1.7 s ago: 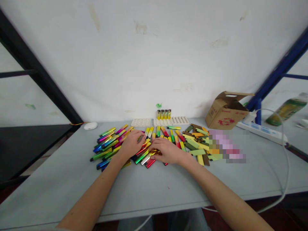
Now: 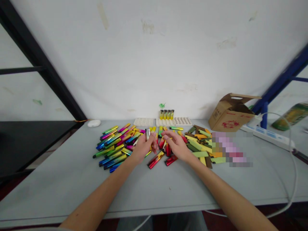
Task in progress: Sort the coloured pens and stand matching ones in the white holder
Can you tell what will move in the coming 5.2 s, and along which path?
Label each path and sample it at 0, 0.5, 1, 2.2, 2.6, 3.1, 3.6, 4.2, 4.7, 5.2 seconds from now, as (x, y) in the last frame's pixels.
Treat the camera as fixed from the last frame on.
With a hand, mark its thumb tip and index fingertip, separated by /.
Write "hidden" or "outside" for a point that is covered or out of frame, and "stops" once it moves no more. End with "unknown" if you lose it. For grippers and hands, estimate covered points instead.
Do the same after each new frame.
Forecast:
gold and silver lighter: (148, 135) (144, 136) (143, 136) (147, 141) (140, 135) (142, 136) (141, 135) (148, 143) (158, 145) (152, 136)
left hand: (158, 132)/(155, 141) (141, 124)/(149, 133) (143, 124)/(145, 141) (147, 127)/(148, 146) (141, 126)/(141, 141) (141, 127)/(143, 141) (140, 127)/(143, 140) (154, 134)/(154, 141) (167, 152)/(167, 148) (155, 133)/(159, 135)
right hand: (165, 136)/(161, 135) (173, 136)/(174, 132) (172, 137)/(173, 132) (168, 136)/(165, 135) (171, 138)/(171, 132) (171, 138)/(171, 133) (171, 138)/(171, 133) (167, 136)/(165, 133) (161, 141)/(161, 141) (166, 135)/(164, 136)

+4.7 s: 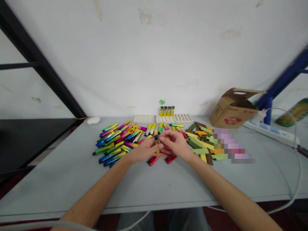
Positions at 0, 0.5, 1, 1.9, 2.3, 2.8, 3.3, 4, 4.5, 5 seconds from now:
gold and silver lighter: (157, 142) (151, 133) (154, 135) (160, 139) (161, 139) (145, 128) (150, 132) (144, 134) stops
left hand: (167, 149)/(166, 145) (154, 130)/(158, 132) (157, 132)/(161, 133) (162, 141)/(162, 146) (163, 141)/(162, 146) (153, 128)/(150, 131) (157, 132)/(156, 134) (144, 123)/(146, 138) (145, 125)/(146, 141) (146, 126)/(146, 140)
right hand: (160, 138)/(160, 138) (166, 132)/(164, 133) (166, 132)/(164, 134) (164, 137)/(162, 142) (165, 137)/(162, 143) (173, 129)/(169, 133) (173, 131)/(170, 130) stops

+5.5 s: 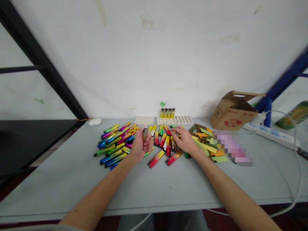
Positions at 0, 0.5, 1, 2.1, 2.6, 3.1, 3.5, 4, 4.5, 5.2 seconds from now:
gold and silver lighter: (145, 135) (147, 137) (150, 133) (151, 128) (162, 135) (165, 115) (159, 115) stops
left hand: (145, 127)/(146, 141) (145, 126)/(151, 140) (156, 131)/(156, 132) (156, 126)/(152, 121) (164, 141)/(162, 127) (163, 144)/(165, 140) stops
right hand: (172, 133)/(169, 132) (173, 132)/(170, 133) (172, 132)/(170, 132) (171, 131)/(168, 132) (166, 135)/(165, 133) (168, 115)/(169, 114) (160, 113)/(158, 112) (159, 110)/(159, 110) stops

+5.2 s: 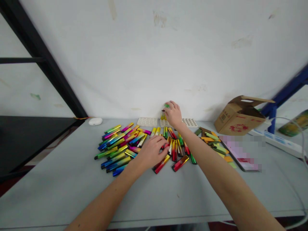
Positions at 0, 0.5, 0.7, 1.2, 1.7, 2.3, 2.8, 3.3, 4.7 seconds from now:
red and gold lighter: (162, 164) (162, 164) (162, 164) (162, 164) (162, 164) (162, 164) (165, 145) (168, 143) hidden
left hand: (168, 147)/(169, 145) (167, 148)/(169, 146) (168, 150)/(169, 149) (163, 144)/(164, 143) (158, 144)/(159, 136) (152, 139)/(153, 136) (155, 141)/(155, 137) (159, 148)/(160, 141) (156, 144)/(154, 141)
right hand: (165, 112)/(163, 111) (174, 121)/(171, 116) (180, 133)/(176, 132) (174, 144)/(169, 138) (173, 144)/(169, 139) (169, 154)/(164, 147) (169, 148)/(167, 144) (179, 137)/(180, 135) (161, 135)/(156, 133)

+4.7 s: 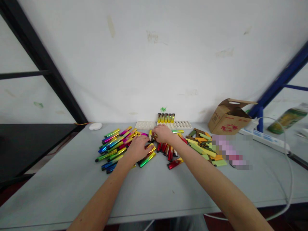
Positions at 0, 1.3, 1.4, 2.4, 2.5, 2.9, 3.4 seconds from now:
gold and silver lighter: (154, 136) (174, 134) (174, 134) (179, 134) stops
left hand: (153, 146)/(152, 143) (166, 155)/(168, 148) (166, 155)/(168, 148) (165, 155)/(169, 145) (165, 155)/(168, 146) (165, 155)/(168, 150) (165, 155)/(168, 149)
right hand: (158, 138)/(154, 136) (174, 129)/(169, 133) (175, 128)/(168, 130) (179, 126)/(177, 136) (180, 126)/(179, 137) (179, 129)/(180, 139) (176, 130)/(178, 138)

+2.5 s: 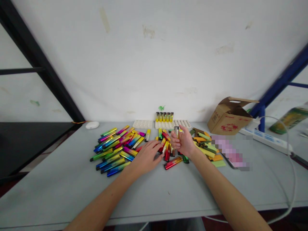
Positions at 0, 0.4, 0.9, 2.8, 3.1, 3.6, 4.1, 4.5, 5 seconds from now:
gold and silver lighter: (176, 134) (177, 135) (176, 136) (163, 144) stops
left hand: (162, 155)/(165, 145) (162, 155)/(165, 150) (162, 155)/(165, 149) (162, 139)/(160, 145) (162, 139)/(160, 140) (162, 140)/(161, 144) (163, 139)/(160, 139) (162, 138)/(160, 140) (161, 137)/(159, 140)
right hand: (177, 125)/(177, 137) (176, 128)/(177, 138) (174, 129)/(175, 138) (160, 135)/(162, 145) (161, 132)/(162, 144) (161, 134)/(162, 147) (162, 134)/(161, 146) stops

